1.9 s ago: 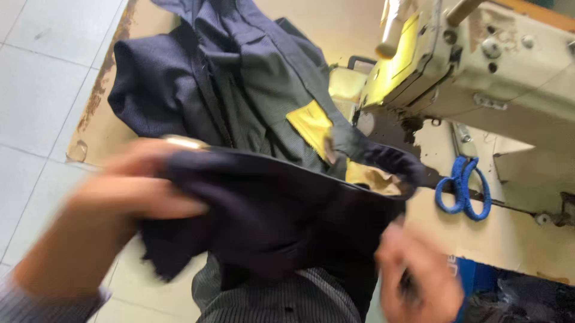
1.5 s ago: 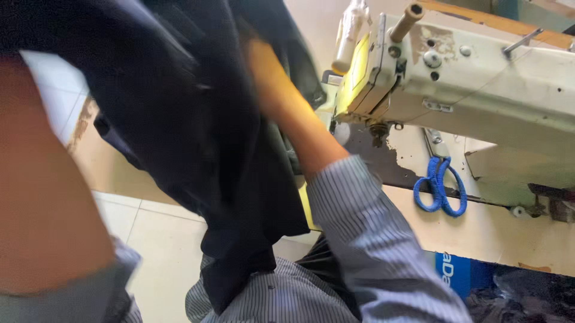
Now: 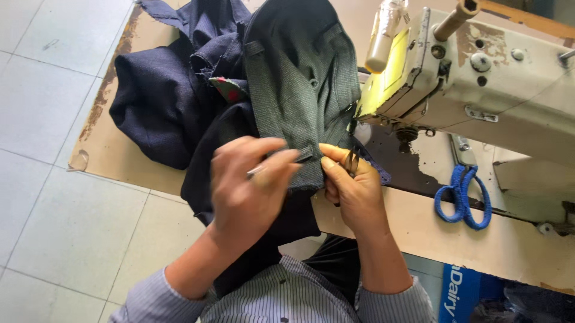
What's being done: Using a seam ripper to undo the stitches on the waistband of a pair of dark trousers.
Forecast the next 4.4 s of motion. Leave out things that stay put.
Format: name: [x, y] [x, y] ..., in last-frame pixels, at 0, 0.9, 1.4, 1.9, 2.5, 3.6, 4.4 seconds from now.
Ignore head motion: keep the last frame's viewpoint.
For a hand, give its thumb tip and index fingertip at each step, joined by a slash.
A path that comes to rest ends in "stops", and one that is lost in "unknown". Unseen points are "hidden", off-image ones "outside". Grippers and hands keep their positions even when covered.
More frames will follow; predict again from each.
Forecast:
small black thread snips: [350, 167] [353, 165] [352, 219] [328, 189] [327, 187] [338, 169] hidden
left hand: [296, 162]/[287, 143] [312, 155]/[312, 153] [311, 162]/[313, 157] [307, 161]/[308, 156] [309, 161]/[309, 156] [308, 156]/[305, 149] [310, 149]/[307, 158]
right hand: [325, 160]/[320, 147] [324, 162]/[322, 152] [350, 184]/[330, 179] [332, 173]/[310, 186] [330, 170]/[308, 181] [319, 163]/[318, 162] [354, 158]/[343, 154]

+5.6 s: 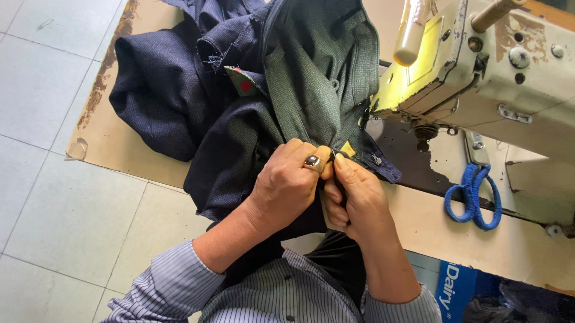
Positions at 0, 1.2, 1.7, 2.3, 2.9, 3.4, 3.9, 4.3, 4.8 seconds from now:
small black thread snips: [338, 179] [340, 177] [341, 178] [336, 176] [357, 161] [364, 155] [359, 193] [345, 177] [351, 174]
left hand: [317, 157]/[322, 162] [322, 150]/[322, 157] [323, 151]/[322, 158] [316, 154]/[312, 171] [326, 151]/[324, 144] [322, 138]/[319, 147] [328, 143]/[328, 145] [327, 146]/[325, 147] [333, 153]/[331, 156]
right hand: [339, 157]/[321, 175] [344, 158]/[318, 171] [345, 158]/[320, 172] [338, 152]/[320, 171] [335, 157]/[338, 155] [338, 146]/[340, 150] [368, 159]/[337, 160] [351, 155]/[323, 167] [354, 150]/[331, 165]

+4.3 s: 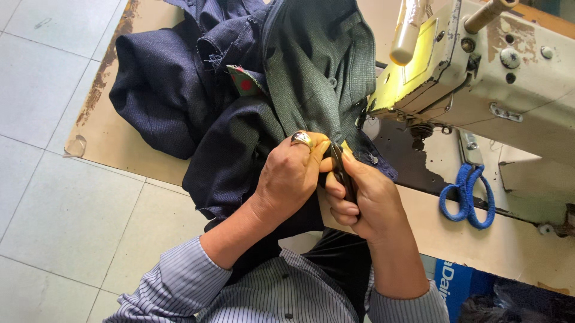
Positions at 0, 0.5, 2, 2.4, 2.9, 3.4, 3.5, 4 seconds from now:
small black thread snips: [343, 175] [349, 171] [338, 176] [355, 163] [361, 178] [367, 195] [352, 194] [344, 181]
right hand: [349, 153]/[321, 165] [352, 148]/[329, 163] [338, 149]/[324, 169] [335, 157]/[335, 158] [333, 152]/[334, 154] [374, 164]/[347, 160] [359, 164]/[331, 167] [347, 158]/[324, 169]

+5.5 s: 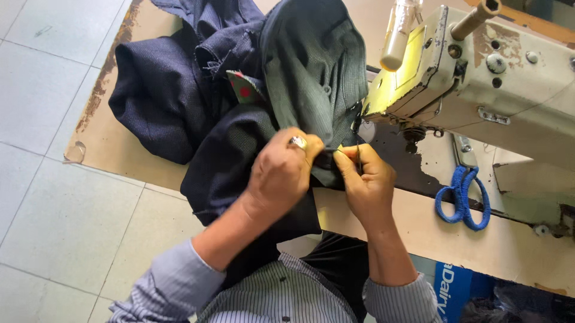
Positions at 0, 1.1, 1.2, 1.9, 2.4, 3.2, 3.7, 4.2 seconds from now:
small black thread snips: [359, 162] [337, 183] [336, 183] [337, 185] [349, 180] [370, 172] [342, 187] [341, 186]
left hand: [320, 143]/[318, 147] [316, 147]/[326, 145] [316, 148]/[326, 146] [323, 154]/[327, 148] [316, 146]/[322, 143] [322, 147]/[329, 146] [323, 149]/[332, 145] [324, 155]/[332, 150]
right hand: [335, 158]/[337, 161] [339, 160]/[317, 168] [338, 160]/[316, 169] [335, 155]/[323, 170] [352, 164]/[346, 156] [370, 163]/[359, 154] [343, 161]/[323, 167] [339, 158]/[325, 168]

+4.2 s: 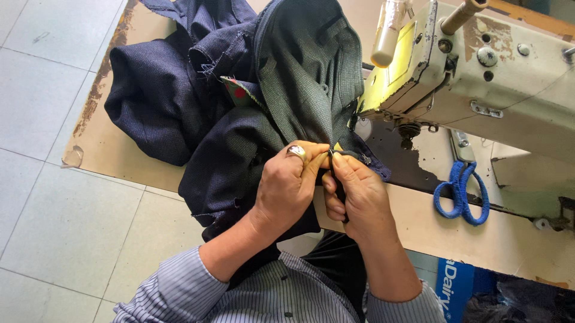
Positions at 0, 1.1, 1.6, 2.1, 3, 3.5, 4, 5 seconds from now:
small black thread snips: [338, 184] hidden [370, 168] [343, 185] [344, 185] [343, 184] [342, 184] [365, 166]
right hand: [336, 155]/[322, 166] [330, 160]/[332, 162] [363, 158]/[355, 147] [345, 160]/[320, 167] [341, 155]/[326, 169] [343, 156]/[323, 167] [338, 153]/[327, 172] [349, 157]/[348, 149]

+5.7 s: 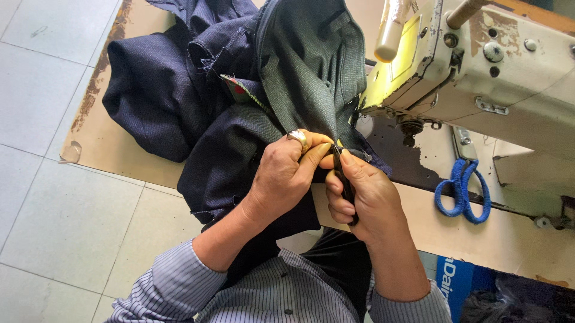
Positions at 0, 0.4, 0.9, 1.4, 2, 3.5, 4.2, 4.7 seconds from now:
dark trousers: [253, 114] [254, 113] [255, 113] [256, 114] [252, 116] [252, 121] [243, 126] [243, 127]
small black thread snips: [344, 179] [344, 181] [341, 181] [366, 165] [358, 173] [381, 234] hidden hidden
left hand: [323, 143]/[331, 141] [326, 146]/[333, 143] [329, 152]/[334, 149] [317, 147]/[320, 140] [234, 122]/[236, 123] outside [280, 157]/[261, 140] [275, 144]/[280, 148]
right hand: [345, 153]/[322, 163] [342, 152]/[324, 162] [339, 148]/[328, 166] [346, 150]/[347, 151] [344, 160]/[326, 167] [360, 227]/[359, 222] [285, 184]/[280, 169] [306, 140]/[309, 137]

